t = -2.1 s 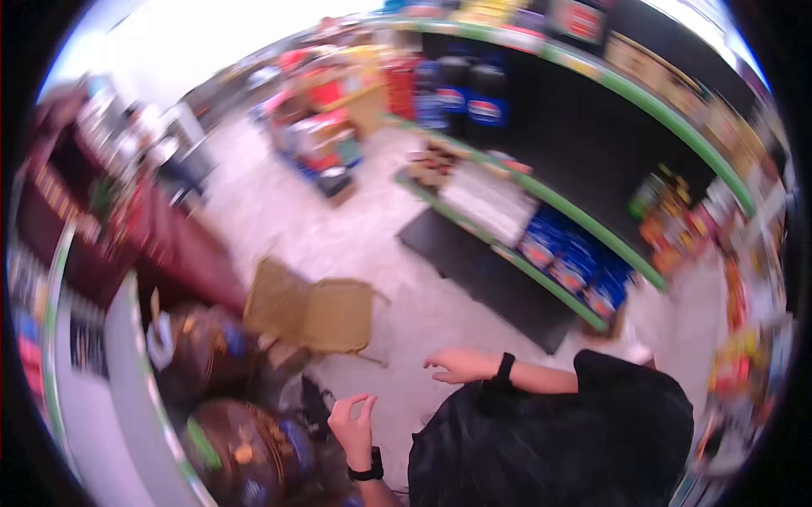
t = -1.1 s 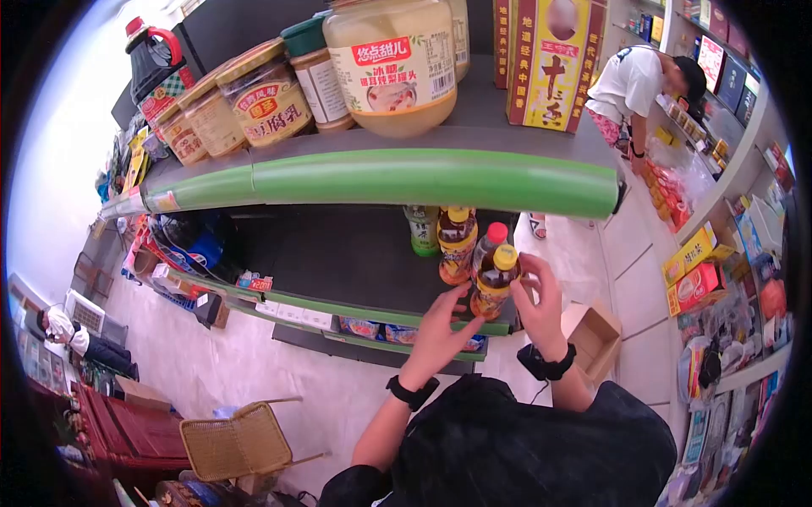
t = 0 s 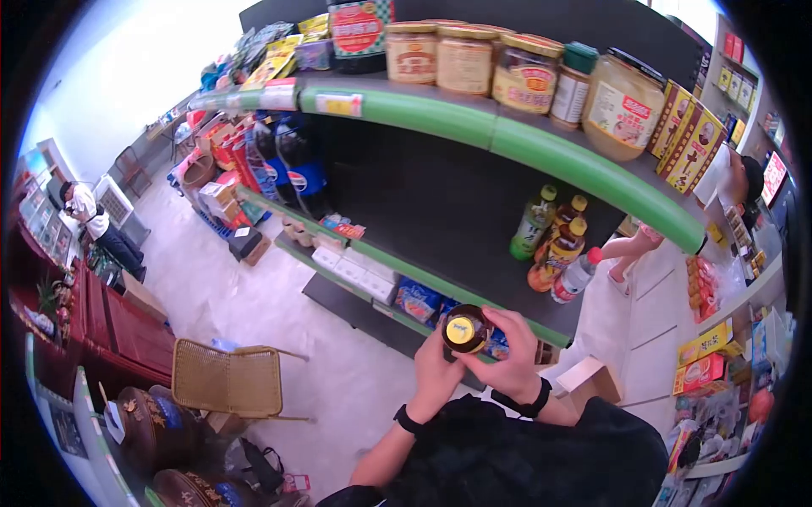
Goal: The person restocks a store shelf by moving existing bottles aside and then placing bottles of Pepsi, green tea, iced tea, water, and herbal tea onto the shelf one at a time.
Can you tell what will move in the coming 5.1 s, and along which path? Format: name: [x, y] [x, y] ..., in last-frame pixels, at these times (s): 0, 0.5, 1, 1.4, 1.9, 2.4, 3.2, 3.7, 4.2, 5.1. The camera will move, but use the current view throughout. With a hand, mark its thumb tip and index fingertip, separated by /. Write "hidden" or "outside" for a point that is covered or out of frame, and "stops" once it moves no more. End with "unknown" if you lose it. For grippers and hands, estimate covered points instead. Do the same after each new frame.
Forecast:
iced tea bottle with yellow cap: [464, 332] [327, 387] [187, 482] outside outside hidden hidden hidden hidden hidden
iced tea bottle with yellow cap: [557, 255] [557, 255] [557, 255] [557, 255] [557, 255] [557, 255] [557, 255] [557, 255] [557, 255] [543, 271]
left hand: [467, 352]/[457, 319] [337, 401]/[309, 369] [203, 493]/[177, 484] outside unknown
right hand: [461, 352]/[483, 313] [340, 402]/[337, 362] [219, 484]/[193, 465] outside/[178, 496] outside unknown

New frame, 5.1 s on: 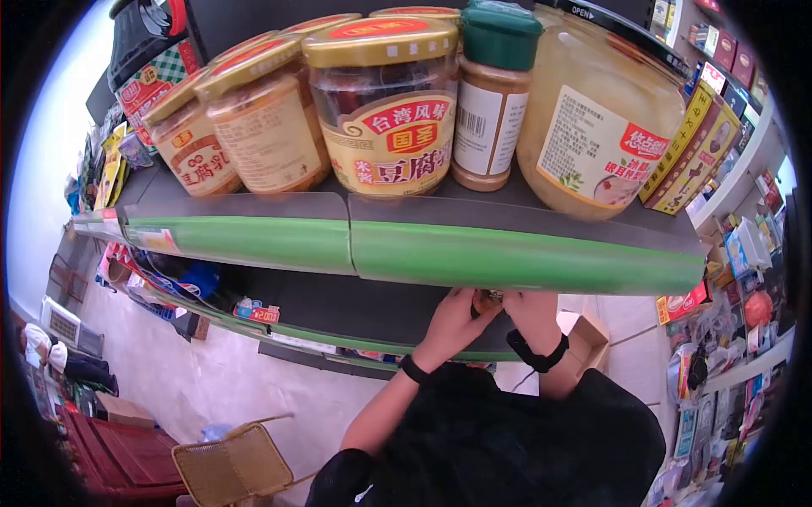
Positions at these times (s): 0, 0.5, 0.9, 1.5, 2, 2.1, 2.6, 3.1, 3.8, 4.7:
iced tea bottle with yellow cap: [488, 299] [396, 334] outside outside hidden hidden hidden hidden hidden hidden
left hand: [495, 308]/[488, 283] [433, 338]/[405, 305] [296, 504]/[263, 491] outside unknown
right hand: [505, 281]/[504, 268] [397, 335]/[400, 327] [274, 498]/[251, 481] outside unknown

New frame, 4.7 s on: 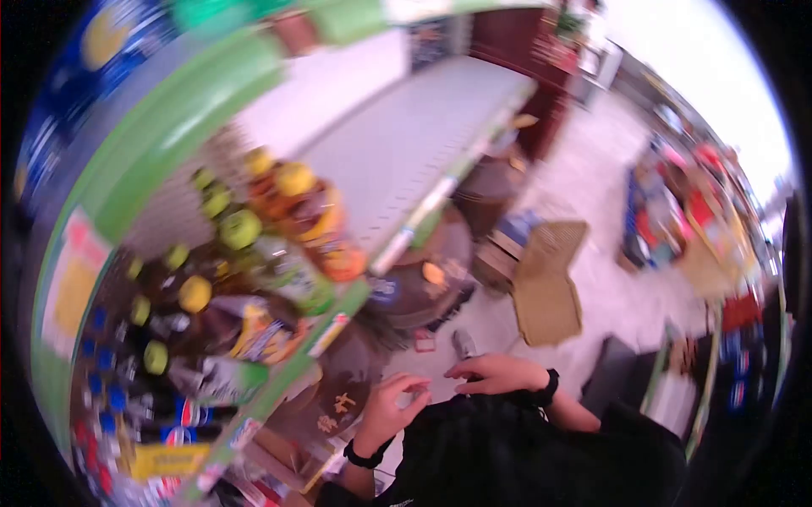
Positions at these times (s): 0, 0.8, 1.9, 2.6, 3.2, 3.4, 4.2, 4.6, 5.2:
green tea bottle with green cap: hidden hidden hidden hidden hidden hidden hidden [685, 462] [548, 443]
left hand: [430, 395]/[428, 380] outside unknown

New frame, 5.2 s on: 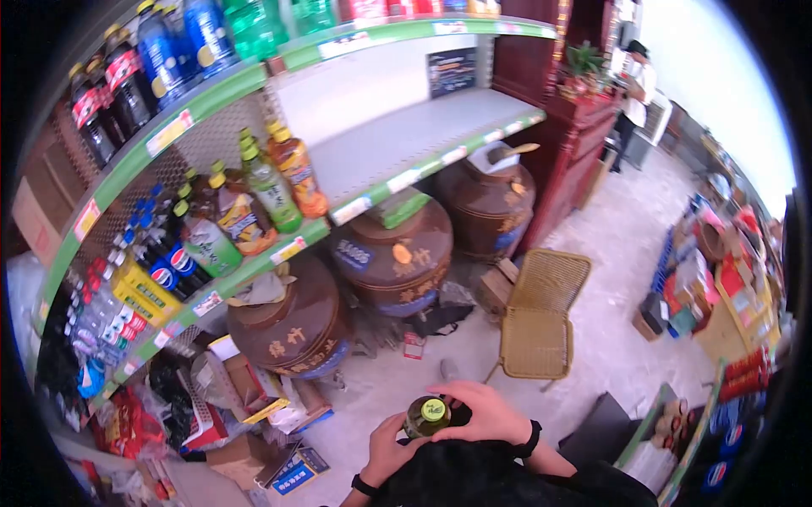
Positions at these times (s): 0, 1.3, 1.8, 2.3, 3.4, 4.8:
green tea bottle with green cap: [428, 417] [327, 152] [322, 146] [327, 151] [328, 148] [291, 152]
left hand: [427, 438]/[414, 415] [365, 194]/[337, 177] [368, 181]/[353, 170] [379, 218]/[368, 213] [421, 437]/[407, 437] [359, 173]/[337, 169]
right hand: [434, 439]/[429, 390] [334, 170]/[333, 146] [331, 162]/[332, 144] [345, 175]/[343, 159] [340, 172]/[344, 155] [307, 170]/[296, 159]

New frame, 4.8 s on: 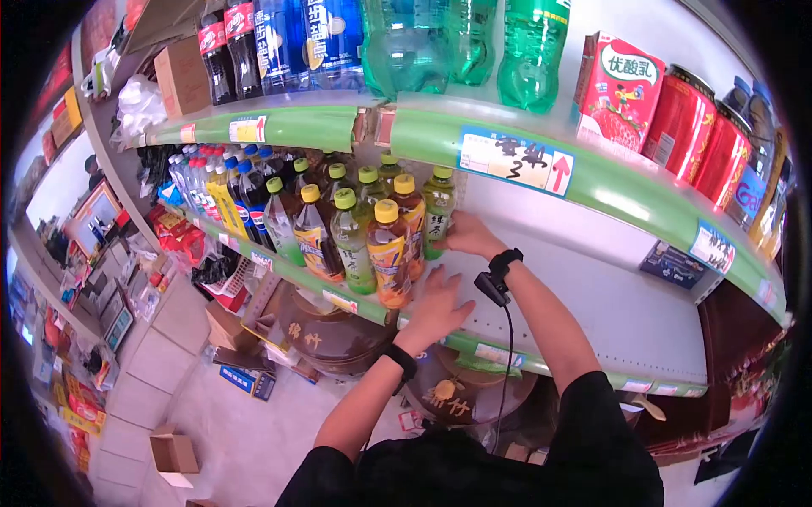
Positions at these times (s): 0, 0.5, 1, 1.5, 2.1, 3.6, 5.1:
left hand: [470, 305]/[459, 275] [464, 295]/[452, 269] [459, 301]/[458, 280] [371, 440]/[372, 430] outside unknown
right hand: [435, 246]/[441, 222] [424, 242]/[434, 222] [427, 250]/[432, 227] [409, 393]/[391, 379] outside unknown

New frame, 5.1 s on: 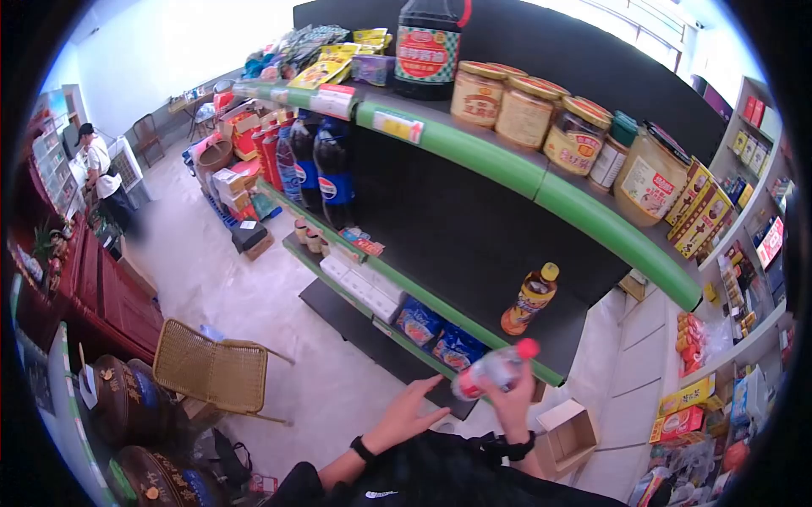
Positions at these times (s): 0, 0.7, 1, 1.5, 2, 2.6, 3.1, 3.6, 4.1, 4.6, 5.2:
water bottle with red cap: [494, 370] [222, 459] [172, 490] hidden hidden hidden hidden hidden hidden hidden hidden
left hand: [447, 409]/[439, 375] [251, 473]/[236, 458] [200, 497]/[188, 493] unknown
right hand: [481, 380]/[506, 354] [235, 447]/[231, 429] [193, 492]/[179, 479] unknown

